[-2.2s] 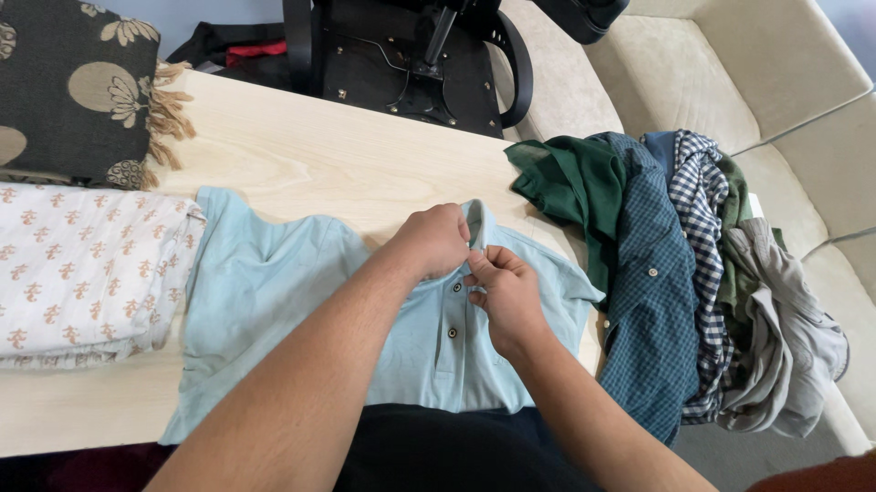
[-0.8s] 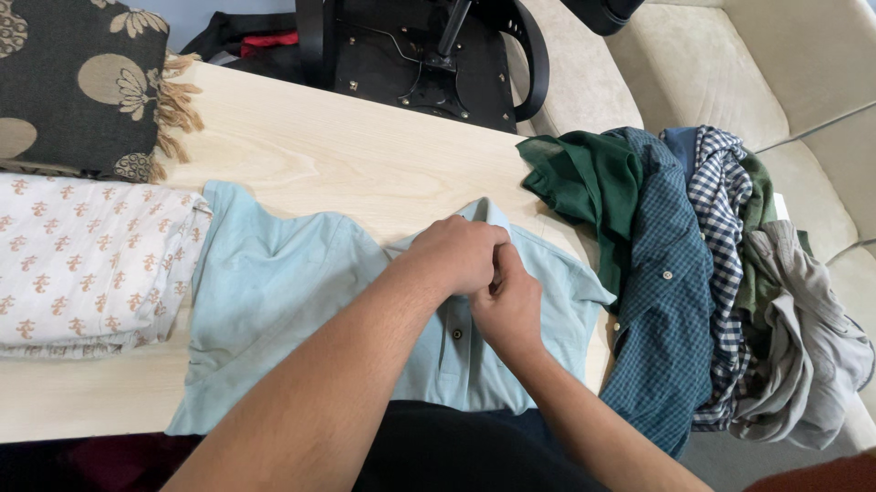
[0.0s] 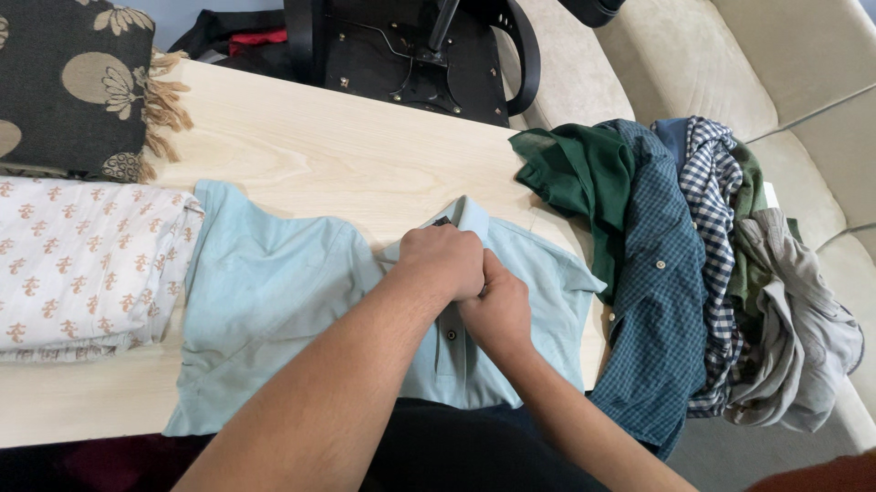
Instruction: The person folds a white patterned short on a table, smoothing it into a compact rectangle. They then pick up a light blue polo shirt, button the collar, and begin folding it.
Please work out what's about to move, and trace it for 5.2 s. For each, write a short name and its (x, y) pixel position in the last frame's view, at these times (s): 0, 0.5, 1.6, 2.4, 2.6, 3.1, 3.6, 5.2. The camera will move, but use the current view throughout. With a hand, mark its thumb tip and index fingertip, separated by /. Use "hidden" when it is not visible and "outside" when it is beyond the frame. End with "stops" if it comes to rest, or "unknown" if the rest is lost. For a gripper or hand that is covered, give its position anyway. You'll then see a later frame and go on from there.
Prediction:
light blue polo shirt: (422, 339) (416, 333) (432, 346) (409, 328) (400, 321) (405, 309) (362, 263) (364, 287)
left hand: (465, 277)/(463, 267) (463, 258)/(470, 251) (467, 268)/(466, 264) (442, 209)/(447, 178) (369, 214)/(369, 179) (333, 217)/(325, 220) (171, 53)/(172, 62) (372, 133)/(376, 130)
right hand: (466, 284)/(467, 267) (473, 264)/(472, 252) (464, 279)/(481, 261) (507, 246)/(504, 227) (528, 242)/(539, 215) (549, 220)/(555, 222) (548, 159)/(571, 121) (415, 372)/(409, 329)

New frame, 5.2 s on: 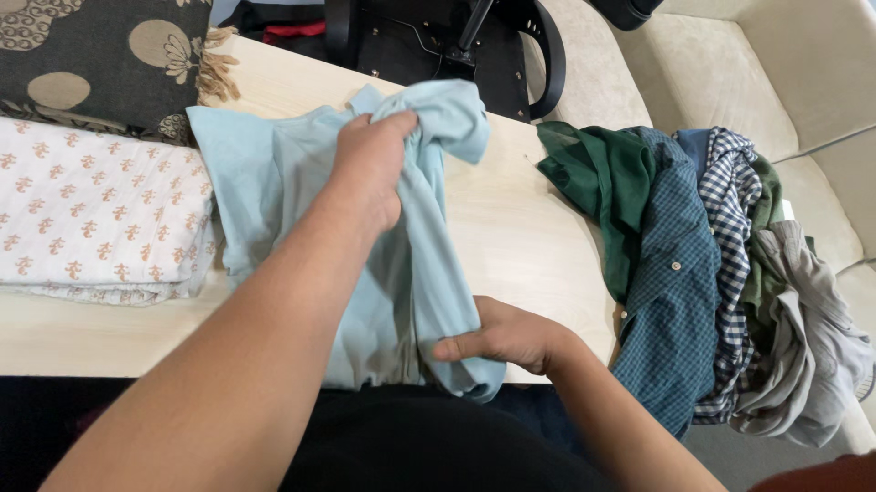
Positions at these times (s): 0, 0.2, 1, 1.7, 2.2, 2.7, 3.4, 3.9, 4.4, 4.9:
light blue polo shirt: (390, 260) (404, 246) (427, 231) (437, 48) (402, 118) (390, 219) (376, 218) (352, 223) (348, 235) (353, 231)
left hand: (411, 112)/(414, 111) (394, 5)/(401, 5) (317, 35)/(321, 40) outside (190, 102)/(212, 86) (215, 285)/(224, 293) (128, 143)/(82, 100) (192, 252)/(54, 221) (79, 364)/(31, 335) (163, 234)/(144, 187)
right hand: (436, 339)/(429, 304) (483, 277)/(485, 260) (546, 200)/(562, 188) (672, 59)/(697, 48) (626, 226)/(622, 221) (582, 365)/(573, 360) (556, 261)/(586, 238) (512, 270)/(541, 240) (512, 266)/(541, 236) (525, 244)/(536, 216)

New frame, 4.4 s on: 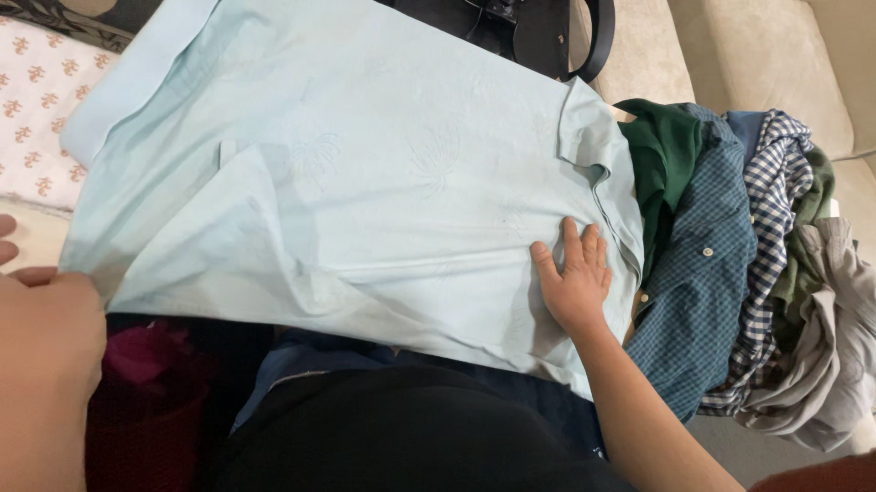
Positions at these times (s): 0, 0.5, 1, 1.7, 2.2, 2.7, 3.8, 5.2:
light blue polo shirt: (370, 191) (376, 187) (383, 190) (385, 183) (374, 200) (377, 192) (384, 193) (386, 181)
left hand: (80, 288)/(32, 252) (176, 162)/(159, 105) (348, 175)/(340, 133) (350, 192)/(338, 144) (210, 373)/(197, 323) (281, 250)/(244, 188) (210, 240)/(163, 210) (250, 238)/(213, 207)
right hand: (534, 248)/(568, 221) (552, 227)/(568, 199) (598, 191)/(599, 170) (572, 223)/(584, 200) (548, 240)/(580, 205) (588, 249)/(626, 234) (627, 271)/(613, 270) (632, 335)/(624, 331)

